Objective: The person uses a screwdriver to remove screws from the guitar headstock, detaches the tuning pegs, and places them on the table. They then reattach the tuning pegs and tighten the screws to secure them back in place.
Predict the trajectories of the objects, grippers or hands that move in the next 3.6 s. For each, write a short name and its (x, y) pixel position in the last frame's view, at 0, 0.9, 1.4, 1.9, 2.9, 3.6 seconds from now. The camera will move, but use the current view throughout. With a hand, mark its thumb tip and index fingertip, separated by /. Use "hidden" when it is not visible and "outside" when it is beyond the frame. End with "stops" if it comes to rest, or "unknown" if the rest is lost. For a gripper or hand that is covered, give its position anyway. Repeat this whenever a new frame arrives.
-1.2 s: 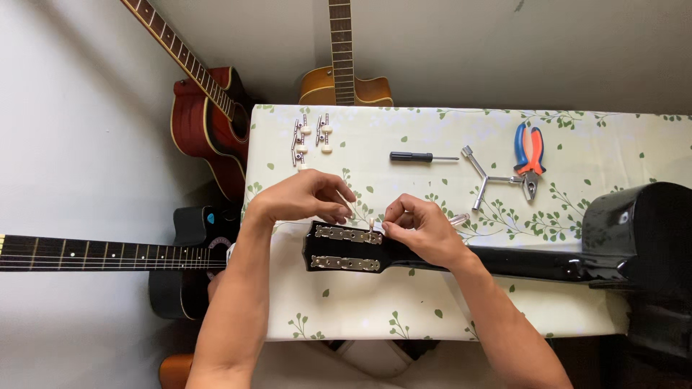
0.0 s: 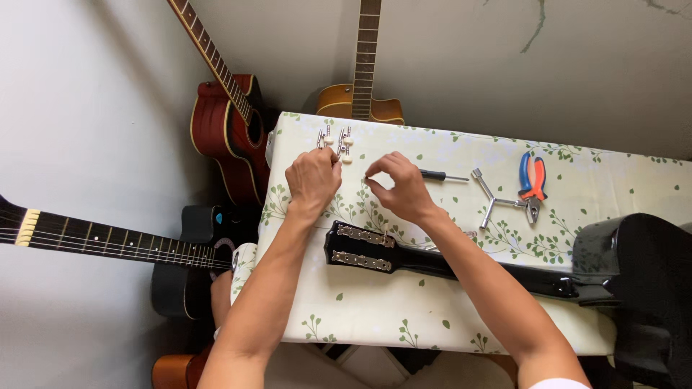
metal tuning peg: (385, 228) (385, 228) (385, 231) (381, 193) (344, 167) (348, 172)
left hand: (336, 165)/(335, 163) (334, 170)/(331, 159) (298, 133)/(299, 131) (297, 133)/(298, 134) (334, 153)/(332, 147) (345, 148)/(348, 152)
right hand: (370, 180)/(369, 177) (358, 164)/(359, 164) (386, 228)/(378, 227) (384, 194)/(382, 190) (349, 176)/(349, 176) (470, 194)/(471, 192)

